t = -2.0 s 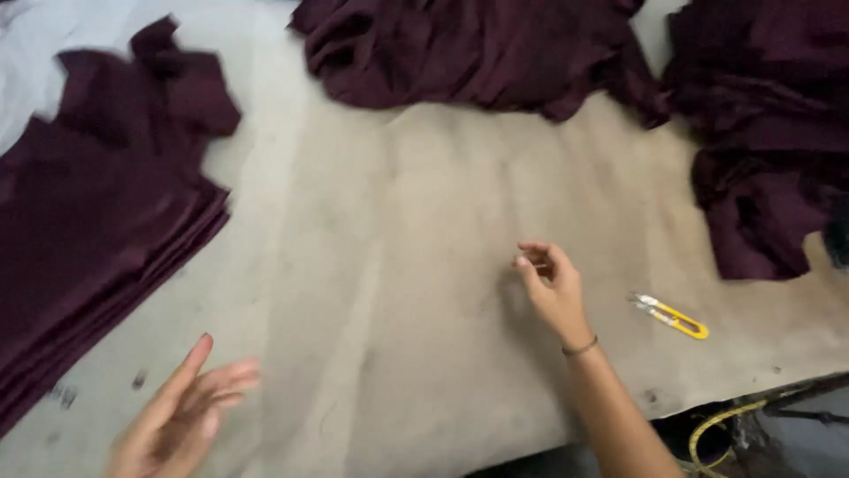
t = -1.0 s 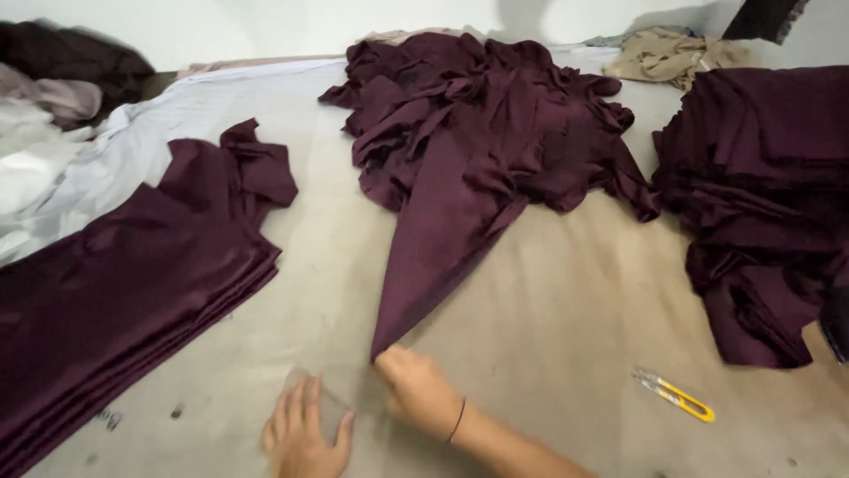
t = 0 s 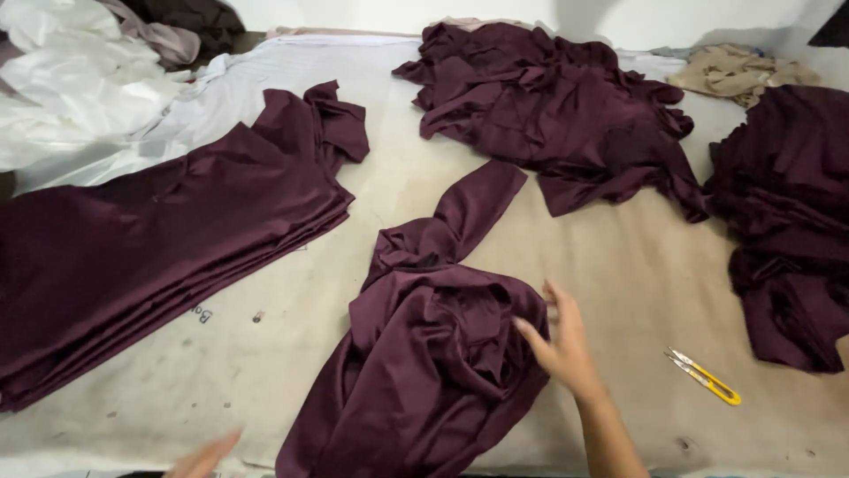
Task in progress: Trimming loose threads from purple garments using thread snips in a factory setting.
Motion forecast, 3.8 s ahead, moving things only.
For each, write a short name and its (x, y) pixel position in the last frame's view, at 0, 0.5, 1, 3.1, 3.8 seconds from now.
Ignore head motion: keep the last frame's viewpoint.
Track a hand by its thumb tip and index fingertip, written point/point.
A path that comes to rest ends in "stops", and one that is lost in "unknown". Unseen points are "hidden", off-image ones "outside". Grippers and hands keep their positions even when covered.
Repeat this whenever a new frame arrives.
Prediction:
purple long-sleeved garment: (424, 352) (439, 358) (417, 355) (539, 171) (594, 235)
left hand: (259, 447)/(259, 405) (366, 345)/(375, 322) (358, 374)/(357, 346) (373, 60)/(392, 43) (384, 68)/(387, 92)
right hand: (517, 325)/(542, 285) (481, 446)/(474, 442) (450, 360)/(461, 323) (667, 113)/outside outside

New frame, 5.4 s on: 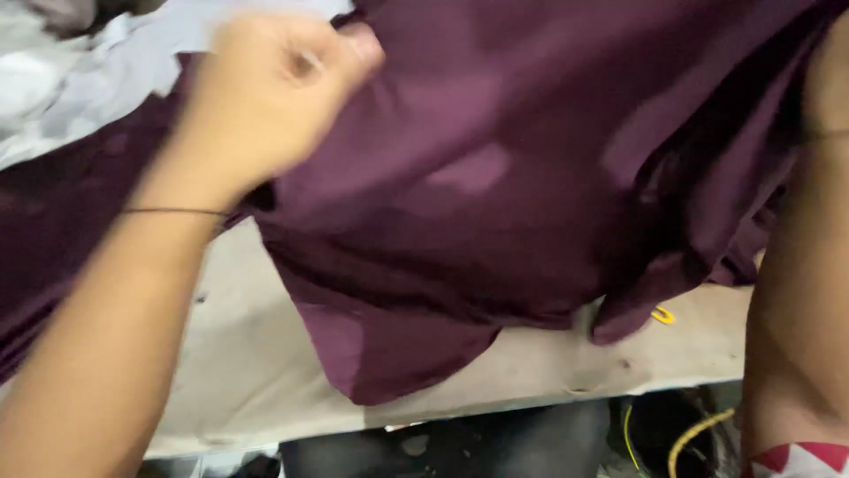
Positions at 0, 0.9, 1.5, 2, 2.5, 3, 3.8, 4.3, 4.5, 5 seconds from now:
purple long-sleeved garment: (517, 179) (472, 279) (453, 291) (465, 289) (450, 283) (470, 280) (468, 283) (454, 282) stops
left hand: (374, 84)/(351, 125) (265, 256)/(275, 261) (231, 321)/(221, 282) (321, 311)/(330, 309) (320, 307)/(324, 313) (354, 320)/(353, 319) (282, 303)/(293, 313) (293, 327)/(303, 333) (265, 327)/(276, 334) (312, 339)/(299, 325)
right hand: (802, 50)/(787, 81) (417, 290)/(416, 290) (416, 313)/(420, 301) (385, 335)/(379, 338) (350, 339)/(329, 341) (374, 359)/(375, 357) (355, 356)/(357, 317) (327, 384)/(329, 364) (372, 367)/(364, 365) (359, 321)/(353, 318)

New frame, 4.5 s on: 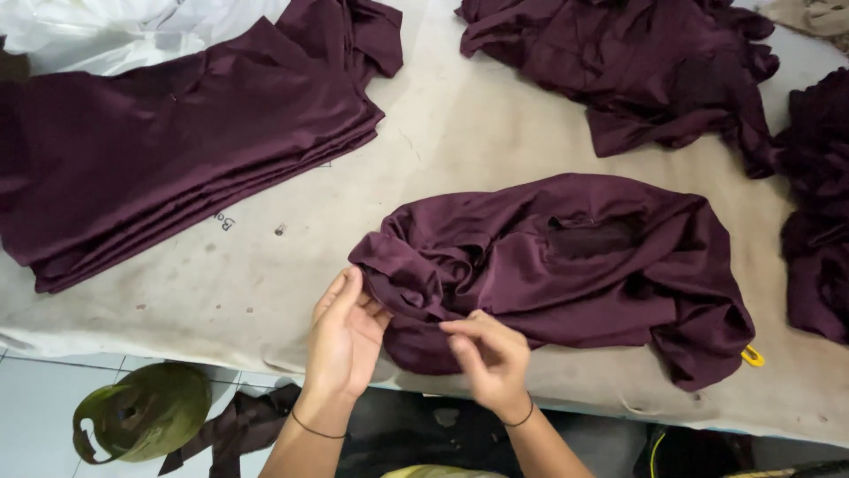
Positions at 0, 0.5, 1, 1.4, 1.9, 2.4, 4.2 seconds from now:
purple long-sleeved garment: (557, 270) (558, 271) (565, 269) (565, 266) (575, 266) (552, 268) (475, 160)
left hand: (356, 271)/(366, 280) (401, 293)/(389, 276) (421, 287)/(419, 278) (399, 285)/(401, 285) (356, 300)/(361, 285) (269, 267)/(262, 249) unknown
right hand: (456, 335)/(444, 331) (446, 286)/(440, 281) (483, 274)/(434, 268) (453, 353)/(462, 274) (466, 349)/(468, 304) (471, 358)/(470, 332) (765, 267)/(758, 263)

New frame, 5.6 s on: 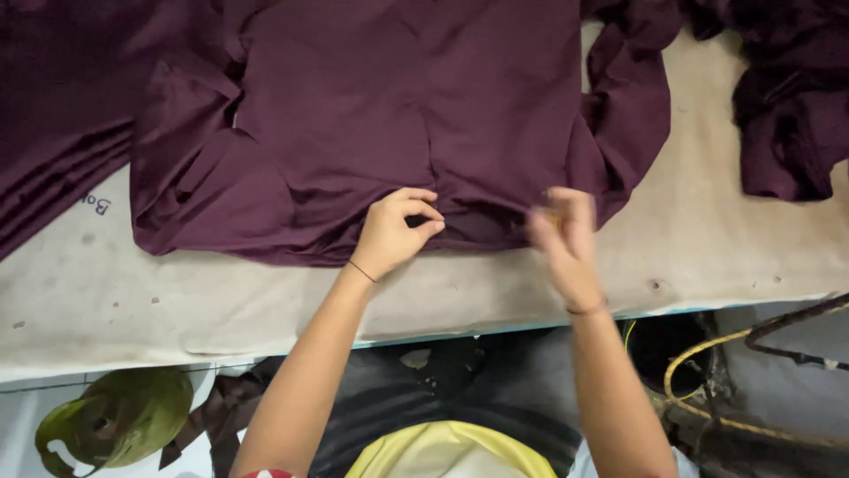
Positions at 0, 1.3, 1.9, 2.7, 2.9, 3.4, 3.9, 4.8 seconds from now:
purple long-sleeved garment: (405, 119) (408, 133) (405, 137) (411, 139) stops
yellow thread snips: (553, 218) (467, 205) (465, 210) (471, 203) (474, 216) (461, 221) (470, 221) (481, 222)
left hand: (437, 226)/(439, 218) (437, 195)/(443, 190) (431, 197)/(441, 192) (433, 232)/(439, 239) (428, 221)/(433, 233) (428, 220)/(430, 250) (433, 229)/(439, 258) (437, 235)/(442, 256)
right hand: (543, 216)/(551, 200) (457, 217)/(468, 211) (462, 221)/(470, 215) (452, 234)/(458, 196) (458, 226)/(454, 214) (440, 224)/(441, 213) (468, 233)/(470, 215) (463, 229)/(464, 208)

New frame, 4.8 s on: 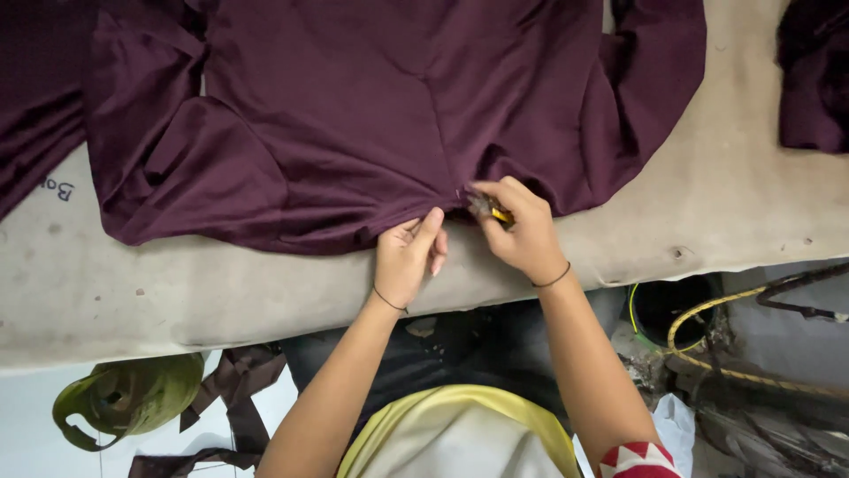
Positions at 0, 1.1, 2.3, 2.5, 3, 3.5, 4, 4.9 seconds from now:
purple long-sleeved garment: (405, 109) (406, 110) (409, 111) (405, 112) (409, 113) (409, 115) (412, 75) (399, 47)
yellow thread snips: (492, 210) (486, 209) (484, 224) (489, 225) (500, 214) (500, 211) (476, 130) (480, 74)
left hand: (439, 211)/(445, 235) (441, 195)/(451, 180) (456, 201)/(462, 201) (455, 201)/(461, 201) (429, 202)/(438, 212) (453, 237)/(453, 199) (439, 110)/(446, 110) (426, 75)/(433, 83)
right hand: (468, 206)/(469, 182) (463, 205)/(465, 203) (477, 226)/(484, 213) (478, 223)/(485, 216) (471, 214)/(470, 206) (469, 213)/(468, 205) (446, 128)/(452, 102) (460, 76)/(455, 55)

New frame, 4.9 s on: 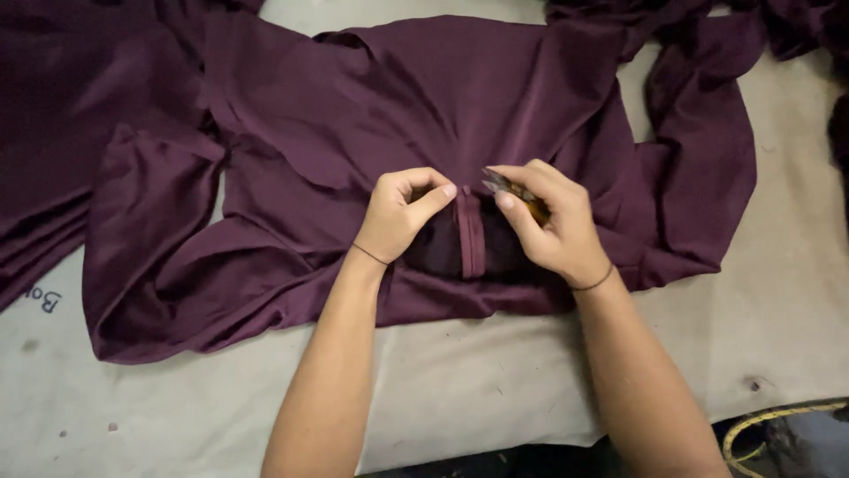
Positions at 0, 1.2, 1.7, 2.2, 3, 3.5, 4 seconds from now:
yellow thread snips: (517, 195) (503, 211) (513, 217) (509, 220) (516, 224) (511, 230) (526, 225)
left hand: (454, 187)/(461, 195) (456, 193)/(464, 202) (450, 189)/(457, 200) (458, 196)/(464, 184) (464, 203)/(475, 201) stops
right hand: (495, 197)/(489, 174) (493, 211)/(499, 196) (461, 242)/(492, 194) (475, 221)/(477, 217) (509, 220)/(500, 224) (494, 229)/(490, 235) (503, 221)/(494, 214)

